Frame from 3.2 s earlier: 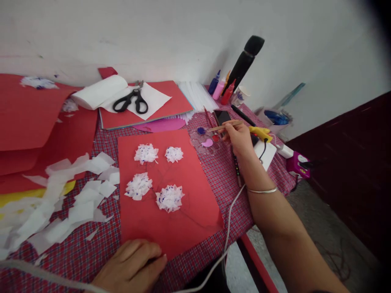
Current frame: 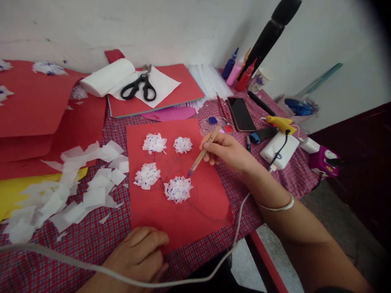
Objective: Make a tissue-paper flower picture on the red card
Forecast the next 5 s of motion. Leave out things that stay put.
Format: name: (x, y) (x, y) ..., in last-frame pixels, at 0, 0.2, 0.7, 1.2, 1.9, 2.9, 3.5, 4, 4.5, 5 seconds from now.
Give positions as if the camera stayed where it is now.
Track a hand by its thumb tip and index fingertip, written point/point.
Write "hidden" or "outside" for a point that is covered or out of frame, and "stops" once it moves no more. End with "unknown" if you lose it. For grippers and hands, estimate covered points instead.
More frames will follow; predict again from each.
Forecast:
wooden craft stick with purple-stained tip: (204, 151) (199, 154) (200, 159) (201, 159) (195, 167) (201, 150) (239, 168) (305, 261) (303, 228) (293, 223)
left hand: (161, 256)/(164, 265) (161, 255)/(163, 266) (162, 254)/(165, 264) (160, 259)/(171, 260) (162, 255)/(175, 254) (163, 254)/(176, 253) outside/(169, 283) unknown
right hand: (200, 146)/(201, 149) (196, 148)/(198, 151) (196, 155)/(199, 157) (197, 153)/(198, 156) (193, 162)/(193, 164) (204, 142)/(204, 144) (267, 171)/(235, 167) (307, 286)/(284, 253) (307, 243)/(294, 220) (304, 238)/(287, 219)

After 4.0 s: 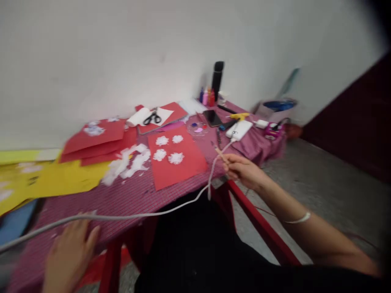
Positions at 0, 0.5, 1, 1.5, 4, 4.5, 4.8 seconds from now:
wooden craft stick with purple-stained tip: (224, 159) (253, 167) (253, 169) (252, 173) hidden (124, 159) (120, 155)
right hand: (225, 166)/(219, 161) (257, 174)/(249, 164) (259, 175)/(250, 170) (255, 175)/(252, 181) (183, 139)/(180, 141) (147, 119)/(150, 116) (154, 117)/(154, 113)

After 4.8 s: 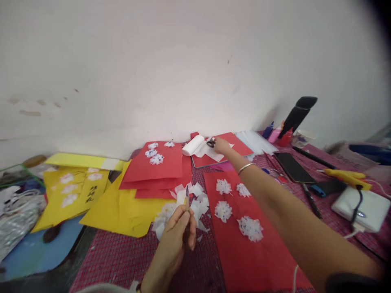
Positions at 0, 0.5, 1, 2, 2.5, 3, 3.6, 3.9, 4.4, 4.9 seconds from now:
wooden craft stick with purple-stained tip: (186, 208) (191, 213) (209, 199) (218, 214) (218, 212) (224, 216) (215, 216) (218, 216) (224, 218) (221, 216)
black-handled scissors: (211, 142) (259, 137) (248, 170) (236, 180) (230, 196) (250, 172) (229, 199) (230, 192) (234, 190) (246, 205)
left hand: (191, 211)/(192, 217) (194, 215)/(200, 219) (218, 203)/(219, 200) (223, 213)/(226, 212) (226, 214)/(227, 214) (229, 219)/(230, 217) (221, 214)/(220, 225) (227, 217)/(228, 223) (231, 220)/(231, 226) (226, 218)/(227, 213)
right hand: (213, 148)/(213, 143) (270, 166)/(263, 139) (252, 196)/(250, 170) (246, 197)/(240, 177) (246, 213)/(236, 191) (256, 188)/(253, 171) (245, 215)/(236, 195) (246, 205)/(240, 187) (247, 206)/(240, 189) (257, 234)/(242, 208)

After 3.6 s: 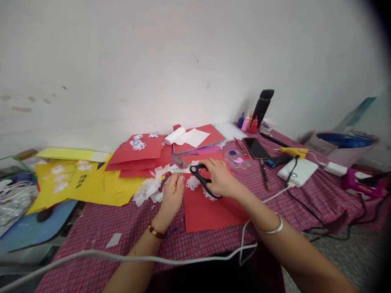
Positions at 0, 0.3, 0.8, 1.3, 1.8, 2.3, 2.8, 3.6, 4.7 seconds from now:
black-handled scissors: (195, 171) (198, 166) (201, 164) (205, 171) (204, 173) (206, 163) (197, 172) (196, 173) (213, 154)
left hand: (183, 177)/(183, 185) (186, 178)/(189, 184) (188, 178)/(190, 185) (183, 176)/(188, 176) (183, 177)/(182, 166) (178, 175)/(181, 168) (174, 176)/(179, 174) (174, 177)/(179, 177) (177, 177)/(181, 174)
right hand: (205, 180)/(198, 165) (207, 173)/(203, 160) (207, 174)/(203, 161) (206, 186)/(200, 172) (206, 187)/(200, 180) (205, 179)/(200, 170) (201, 184)/(196, 168) (200, 185)/(195, 170) (213, 164)/(212, 153)

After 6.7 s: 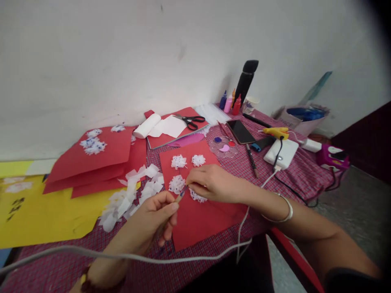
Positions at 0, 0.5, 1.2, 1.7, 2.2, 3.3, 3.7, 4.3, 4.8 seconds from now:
wooden craft stick with purple-stained tip: (173, 209) (181, 185) (189, 182) (187, 176) (188, 173) (201, 186) (216, 148) (225, 141) (229, 138)
left hand: (183, 204)/(173, 211) (188, 188)/(179, 196) (192, 184)/(188, 194) (183, 185)/(185, 189) (186, 183)/(188, 194) (201, 199)/(199, 218) (206, 222)/(204, 226) (166, 176)/(165, 177) (212, 278)/(220, 276)
right hand: (192, 186)/(191, 191) (202, 178)/(202, 180) (198, 164)/(205, 170) (203, 151)/(211, 161) (204, 150)/(206, 158) (195, 182)/(193, 184) (208, 144)/(203, 154) (217, 138)/(213, 142) (220, 133)/(216, 142)

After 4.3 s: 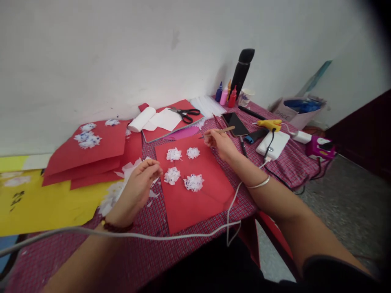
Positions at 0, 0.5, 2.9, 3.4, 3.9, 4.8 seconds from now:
wooden craft stick with purple-stained tip: (218, 133) (221, 130) (272, 185) (269, 147) (226, 120) (226, 123)
left hand: (160, 167)/(159, 169) (203, 255)/(211, 253) unknown
right hand: (210, 130)/(206, 134) (212, 125)/(209, 134) (259, 183)/(249, 181) (261, 143)/(253, 151) (219, 115)/(217, 120) (223, 120)/(220, 127)

